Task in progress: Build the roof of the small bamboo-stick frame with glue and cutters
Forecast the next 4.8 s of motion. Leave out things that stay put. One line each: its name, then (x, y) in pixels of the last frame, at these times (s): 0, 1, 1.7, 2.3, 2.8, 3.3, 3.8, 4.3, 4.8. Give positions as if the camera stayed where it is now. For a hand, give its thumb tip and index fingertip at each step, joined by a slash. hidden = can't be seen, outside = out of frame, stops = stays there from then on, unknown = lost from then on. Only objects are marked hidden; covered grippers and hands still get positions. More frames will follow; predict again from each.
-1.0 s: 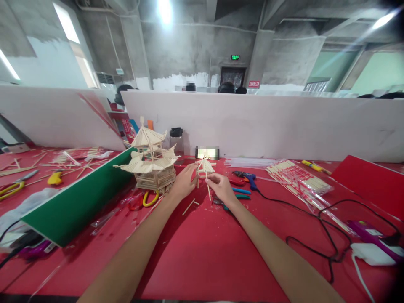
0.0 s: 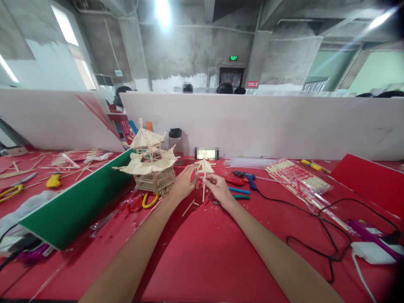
thin bamboo stick: (204, 188) (206, 188) (212, 192) (207, 195) (203, 191) (208, 191) (208, 192) (208, 190) hidden
teal-handled cutters: (235, 198) (235, 198) (235, 198) (235, 198) (239, 196) (232, 191) (232, 191) (232, 190) (220, 190)
left hand: (199, 175)/(200, 168) (198, 176)/(200, 167) (210, 178)/(211, 182) (212, 181)/(210, 186) (211, 178)/(210, 179) (215, 183)/(217, 176) (215, 183)/(218, 176) (215, 184)/(217, 177) (204, 176)/(206, 169)
right hand: (203, 180)/(204, 181) (204, 177)/(203, 179) (209, 180)/(213, 181) (231, 205)/(227, 193) (233, 199)/(232, 193) (229, 195)/(225, 188) (229, 193)/(225, 187) (228, 194)/(224, 186) (217, 186)/(215, 190)

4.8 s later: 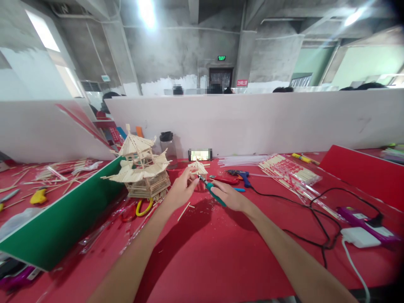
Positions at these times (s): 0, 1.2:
teal-handled cutters: (213, 191) (206, 211)
left hand: (197, 179)/(199, 172) (201, 184)/(201, 188)
right hand: (210, 188)/(209, 192) (208, 196)/(202, 204)

